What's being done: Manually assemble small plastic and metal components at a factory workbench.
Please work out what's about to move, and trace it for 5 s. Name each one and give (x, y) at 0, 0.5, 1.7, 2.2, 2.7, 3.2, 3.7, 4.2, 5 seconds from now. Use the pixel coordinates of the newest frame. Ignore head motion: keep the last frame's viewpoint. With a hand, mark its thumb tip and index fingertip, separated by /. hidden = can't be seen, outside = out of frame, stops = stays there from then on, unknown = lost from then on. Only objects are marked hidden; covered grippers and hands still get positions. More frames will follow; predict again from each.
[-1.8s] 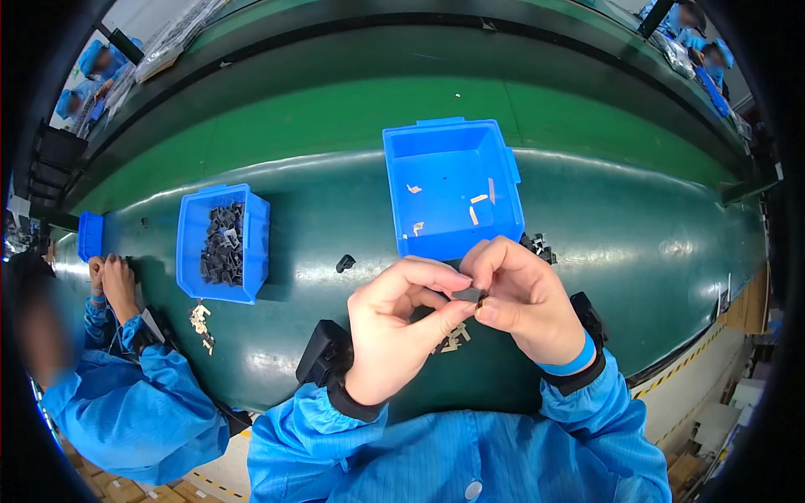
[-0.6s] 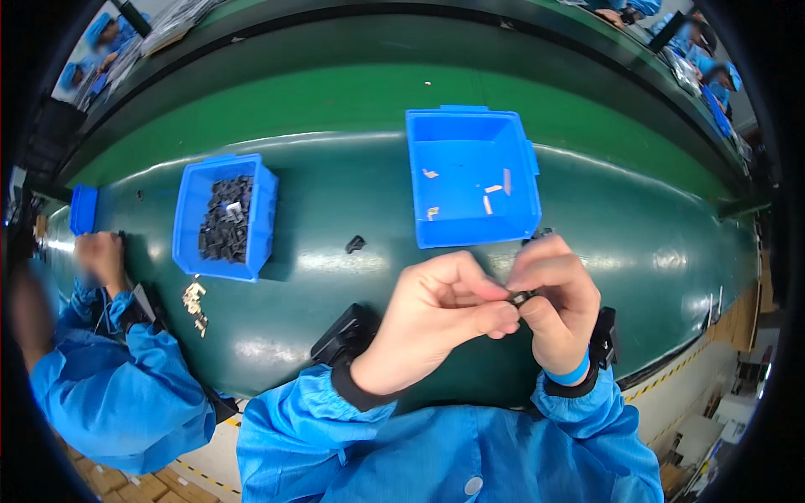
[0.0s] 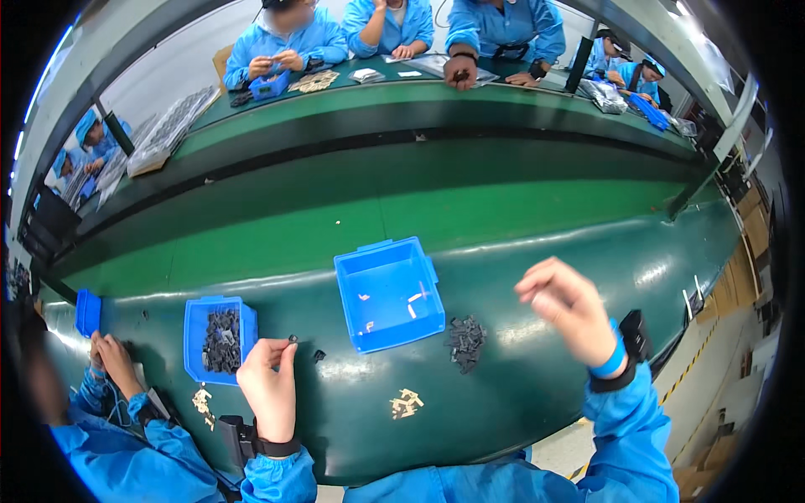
small black plastic housing: (293, 338) (323, 340) stops
handful of black and tan strips: (460, 77) (460, 77) hidden (461, 142) (462, 136) (510, 106) (451, 345) (302, 453) (233, 389)
left hand: (292, 349)/(287, 348) (294, 125)/(341, 184) (432, 132)/(455, 127) (439, 123)/(450, 117) (438, 120)/(455, 115) (478, 87)/(498, 80) (399, 312)/(427, 273) (284, 414)/(289, 409) (216, 370)/(232, 381)
right hand: (533, 301)/(525, 287) (562, 97)/(539, 97) (490, 136)/(474, 124) (485, 128)/(467, 113) (489, 121)/(467, 107) (542, 85)/(512, 67) (519, 295)/(442, 311) (285, 464)/(268, 445) (465, 352)/(441, 362)

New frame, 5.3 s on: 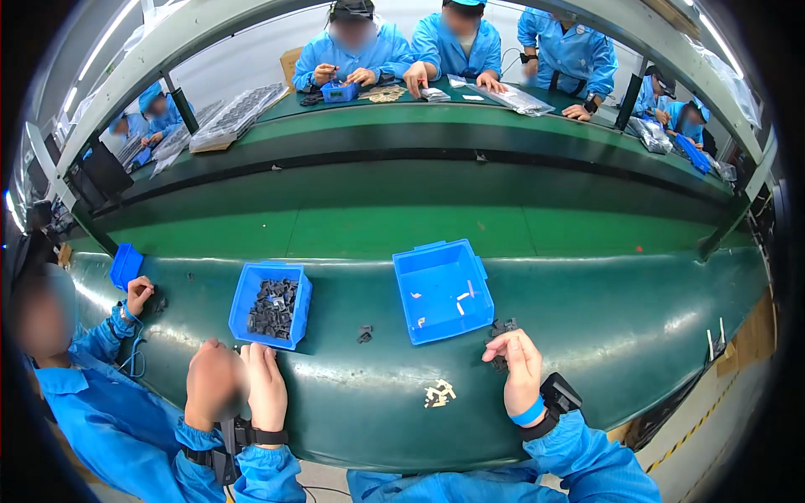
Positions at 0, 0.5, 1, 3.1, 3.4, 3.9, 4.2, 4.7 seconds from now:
left hand: (269, 352)/(269, 356) (262, 356)/(264, 355) (324, 355)/(334, 361) (455, 353)/(457, 363) (459, 357)/(455, 356) (452, 367)/(449, 358) (455, 366)/(454, 357) (457, 368)/(459, 355)
right hand: (513, 337)/(492, 347) (540, 338)/(516, 348) (557, 333)/(536, 338) (468, 364)/(474, 353) (469, 365)/(471, 357) (473, 361)/(476, 342) (468, 365)/(469, 355) (466, 364)/(470, 358)

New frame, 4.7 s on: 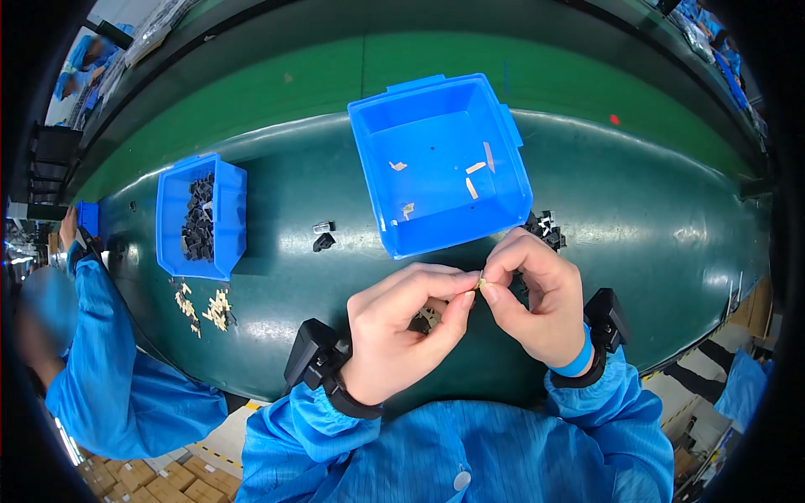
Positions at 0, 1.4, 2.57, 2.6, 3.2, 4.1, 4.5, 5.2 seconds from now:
black adhesive flex strip: (481, 282) (538, 250) (519, 284) (530, 277) (639, 204) (547, 264) (522, 282) (512, 292)
left hand: (466, 295)/(470, 278) (396, 174)/(401, 162) (475, 288)/(483, 278) (475, 285)/(485, 274) (516, 298)/(519, 278) (476, 300)/(489, 286) (457, 295)/(460, 281) (469, 305)/(455, 280)
right hand: (481, 290)/(489, 284) (549, 251)/(548, 255) (521, 283)/(533, 275) (528, 277)/(540, 269) (647, 205)/(634, 204) (550, 263)/(551, 262) (527, 280)/(525, 281) (509, 300)/(524, 290)

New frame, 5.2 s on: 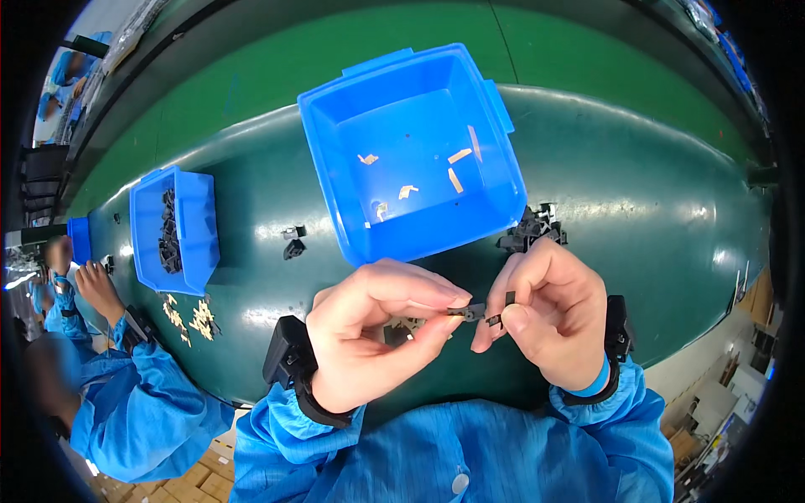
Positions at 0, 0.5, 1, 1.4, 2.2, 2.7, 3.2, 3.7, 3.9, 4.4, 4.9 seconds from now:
small black plastic housing: (467, 312) (479, 316) (478, 315) (479, 314) (477, 316) (469, 321) (461, 315) (455, 321) (452, 326) (453, 320) (446, 315)
left hand: (452, 323)/(433, 299) (448, 329)/(441, 310) (458, 325)/(451, 309) (455, 330)/(443, 316) (457, 334)/(450, 325) (457, 334)/(436, 329) (464, 338)/(462, 292) (451, 332)/(455, 300) (448, 332)/(456, 311) (445, 317)/(448, 311) (441, 311)/(436, 303)
right hand: (498, 318)/(516, 308) (491, 318)/(511, 310) (492, 317)/(512, 308) (491, 316)/(509, 304) (481, 320)/(502, 305) (478, 324)/(489, 307) (483, 326)/(490, 314) (468, 331)/(475, 323) (471, 333)/(475, 325) (461, 324)/(470, 306) (458, 317)/(471, 311)

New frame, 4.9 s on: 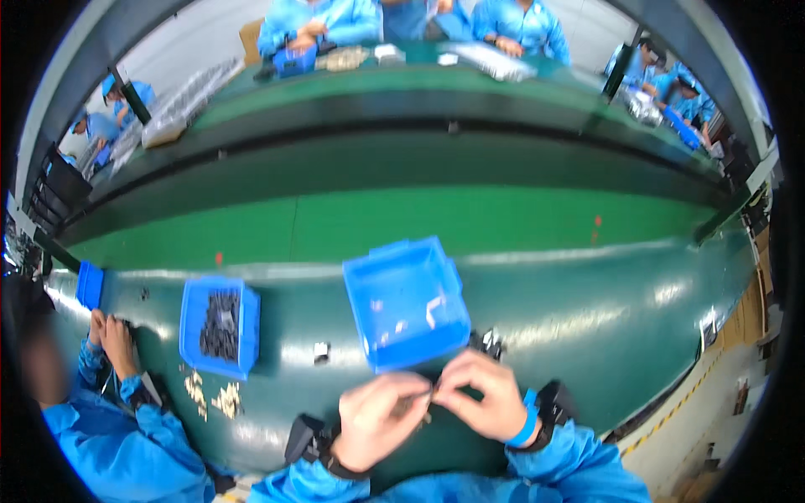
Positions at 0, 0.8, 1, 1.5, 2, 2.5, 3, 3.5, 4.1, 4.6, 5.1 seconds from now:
small black plastic housing: (429, 394) (418, 387) (404, 372) (402, 363) (432, 390) (431, 394) (436, 394) (441, 397) (317, 339) stops
tan backing paper strip: hidden (437, 386) (441, 365) (411, 315) stops
left hand: (425, 392)/(422, 384) (422, 388)/(414, 378) (409, 376)/(401, 366) (403, 372)/(408, 359) (437, 400)/(425, 386) (429, 394)/(422, 388) (434, 398)/(428, 392) (446, 411)/(449, 416) (328, 347)/(318, 369) (325, 347)/(313, 353) (357, 356)/(347, 361)
right hand: (437, 396)/(445, 390) (437, 388)/(445, 380) (451, 362)/(456, 357) (458, 345)/(452, 327) (435, 401)/(437, 381) (438, 395)/(447, 388) (433, 396)/(443, 387) (435, 396)/(447, 392) (422, 417)/(427, 404) (410, 408)/(416, 399) (398, 410)/(398, 401)

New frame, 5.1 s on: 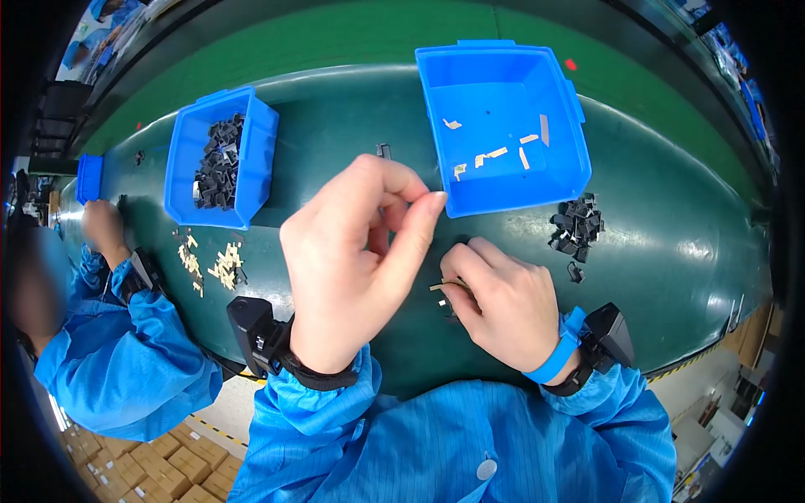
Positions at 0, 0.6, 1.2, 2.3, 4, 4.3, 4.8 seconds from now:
black adhesive flex strip: (448, 284) (469, 272) (496, 256) (495, 235) (649, 198) (649, 199) (627, 198)
left hand: (423, 195)/(407, 202) (466, 241)/(459, 237) (476, 265)/(482, 264) (473, 244)/(476, 244) (554, 264)/(567, 248) (552, 266)/(559, 257) (536, 287)/(559, 271)
right hand: (455, 288)/(460, 275) (478, 282)/(489, 273) (511, 258)/(529, 244) (536, 183)/(542, 175) (651, 199)/(654, 196) (651, 201)/(653, 204) (628, 201)/(631, 209)

